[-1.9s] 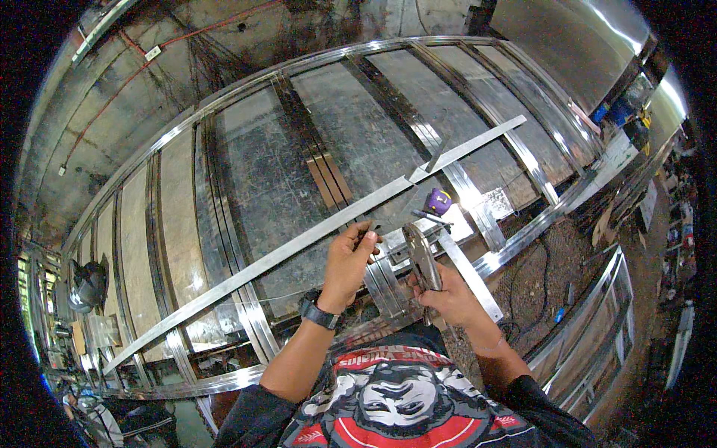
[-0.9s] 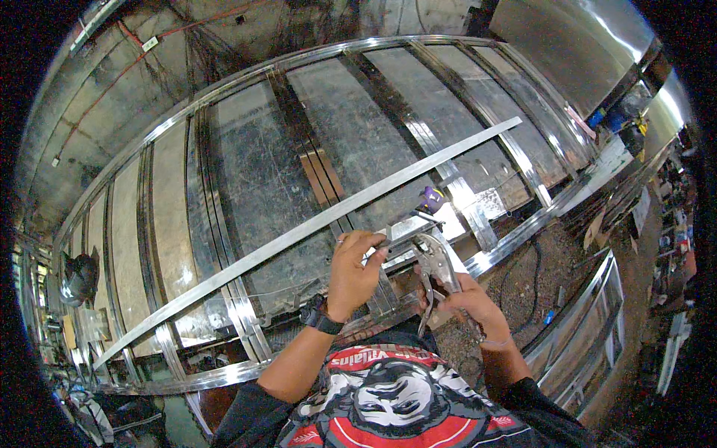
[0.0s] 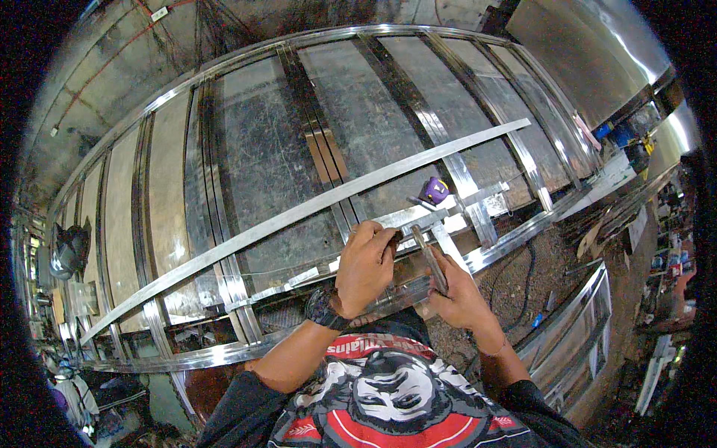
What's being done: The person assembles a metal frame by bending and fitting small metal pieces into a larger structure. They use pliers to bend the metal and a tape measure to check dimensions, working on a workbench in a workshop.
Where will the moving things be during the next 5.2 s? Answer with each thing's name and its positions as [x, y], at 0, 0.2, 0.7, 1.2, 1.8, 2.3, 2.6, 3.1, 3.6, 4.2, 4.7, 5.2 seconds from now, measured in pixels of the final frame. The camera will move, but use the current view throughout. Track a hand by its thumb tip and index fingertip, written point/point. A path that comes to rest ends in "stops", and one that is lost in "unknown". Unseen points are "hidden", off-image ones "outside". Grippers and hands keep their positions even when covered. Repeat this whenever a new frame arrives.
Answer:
metal locking pliers: [430, 260] [429, 262] [436, 267] [443, 277] [438, 287] [435, 291] [438, 273] [462, 251] [449, 262] [423, 275] [429, 308] [427, 319]
thin zigzag-bent metal strip: [397, 234] [398, 235] [400, 251] [412, 282] [419, 295] [420, 298] [420, 284] [396, 248] [393, 245] [403, 232] [406, 297] [406, 312]
left hand: [390, 250]/[393, 232] [390, 248]/[394, 232] [399, 253]/[396, 246] [398, 282]/[407, 267] [393, 303]/[414, 287] [396, 305]/[413, 290] [396, 291]/[408, 271] [377, 262]/[384, 237] [388, 246]/[392, 233] [392, 235]/[397, 232] [393, 299]/[404, 284] [395, 309]/[407, 295]
right hand: [431, 297]/[433, 246] [430, 293]/[432, 244] [431, 281]/[435, 241] [430, 280]/[436, 252] [429, 323]/[425, 280] [424, 323]/[423, 289] [427, 280]/[420, 250] [447, 258]/[452, 233] [432, 275]/[432, 262] [413, 300]/[392, 289] [407, 333]/[399, 308] [409, 343]/[392, 310]

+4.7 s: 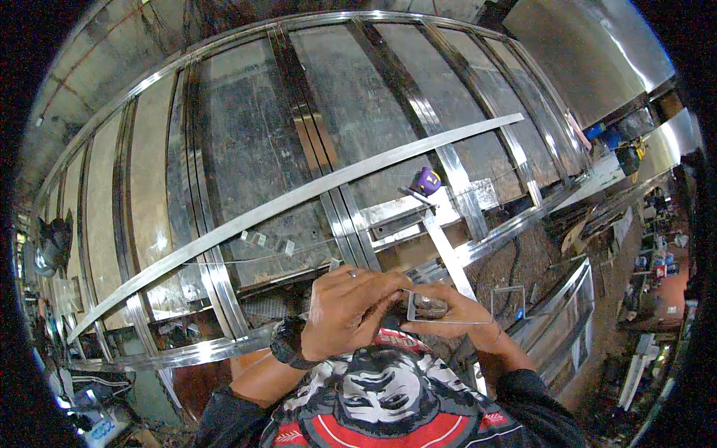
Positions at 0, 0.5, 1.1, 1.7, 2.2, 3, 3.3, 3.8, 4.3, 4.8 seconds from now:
metal locking pliers: [427, 305] [426, 317] [425, 324] [425, 321] [421, 315] [422, 311] [418, 303] [443, 256] [461, 248] [467, 247]
thin zigzag-bent metal strip: [406, 295] [406, 310] [404, 313] [410, 309] [406, 305] [407, 301] [405, 293] [409, 193] [409, 184] [410, 186]
left hand: [393, 298]/[406, 283] [395, 308]/[410, 294] [396, 320]/[410, 295] [420, 341]/[417, 291] [412, 334]/[409, 289] [408, 327]/[406, 289] [403, 318]/[411, 275] [402, 214]/[407, 180] [411, 203]/[406, 169] [416, 203]/[412, 166]
right hand: [404, 331]/[395, 304] [408, 341]/[389, 307] [410, 345]/[390, 308] [421, 341]/[398, 305] [425, 337]/[398, 300] [420, 331]/[393, 292] [412, 320]/[394, 291] [427, 269]/[417, 249] [441, 257]/[439, 243] [445, 256]/[444, 237]

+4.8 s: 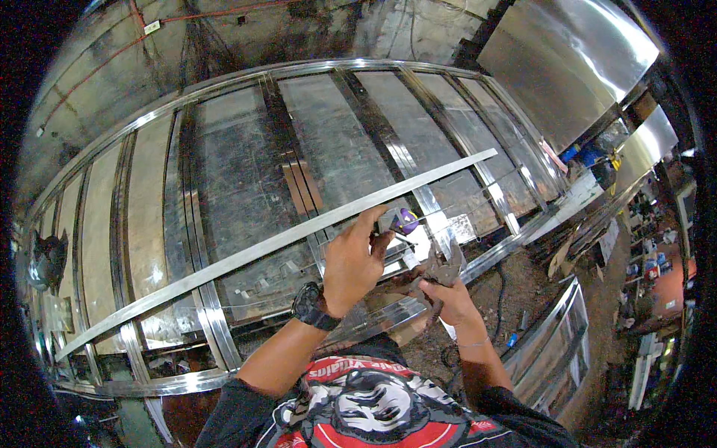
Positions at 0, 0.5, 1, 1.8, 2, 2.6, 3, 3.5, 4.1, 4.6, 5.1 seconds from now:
metal locking pliers: [441, 276] [434, 278] [436, 269] [425, 250] [422, 242] [427, 243] [425, 248] [422, 245] [418, 242] [418, 241] [431, 228]
thin zigzag-bent metal strip: [383, 223] [379, 230] [374, 228] [387, 245] [389, 246] [398, 250] [406, 262] [406, 263] [403, 258] [404, 257] [421, 263]
left hand: [389, 237]/[384, 206] [388, 246]/[382, 217] [382, 246]/[377, 208] [385, 263]/[380, 251] [386, 264]/[384, 253] [388, 272]/[388, 261] [391, 289]/[393, 276] [391, 288]/[394, 273] [393, 281]/[393, 265] [391, 283]/[396, 262] [395, 295]/[408, 272]
right hand: [421, 285]/[420, 269] [413, 287]/[412, 270] [413, 279]/[411, 269] [423, 264]/[419, 234] [417, 251]/[413, 221] [414, 249]/[413, 212] [415, 263]/[416, 220] [408, 248]/[412, 219] [411, 229]/[408, 212] [411, 226]/[412, 213] [416, 228]/[420, 216]

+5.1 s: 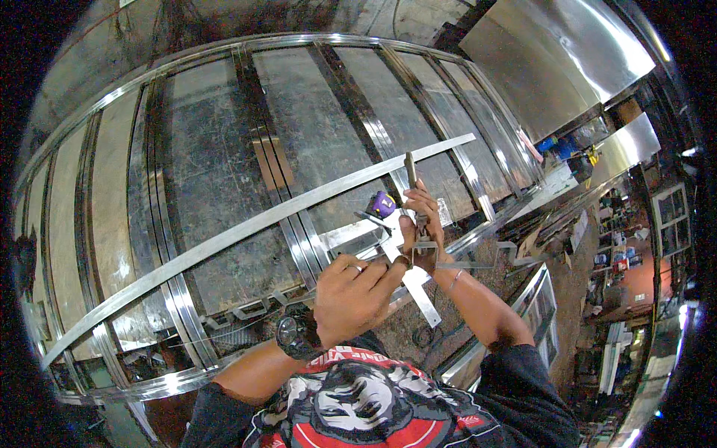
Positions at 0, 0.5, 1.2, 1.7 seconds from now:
metal locking pliers: [418, 218] [409, 242] [420, 271] [413, 286]
thin zigzag-bent metal strip: [409, 256] [387, 238] [363, 200] [389, 242]
left hand: [383, 291]/[398, 269] [383, 263]/[379, 249] [353, 220]/[356, 202] [382, 249]/[392, 235]
right hand: [402, 218]/[407, 206] [400, 240]/[403, 218] [402, 290]/[395, 274] [406, 319]/[380, 304]

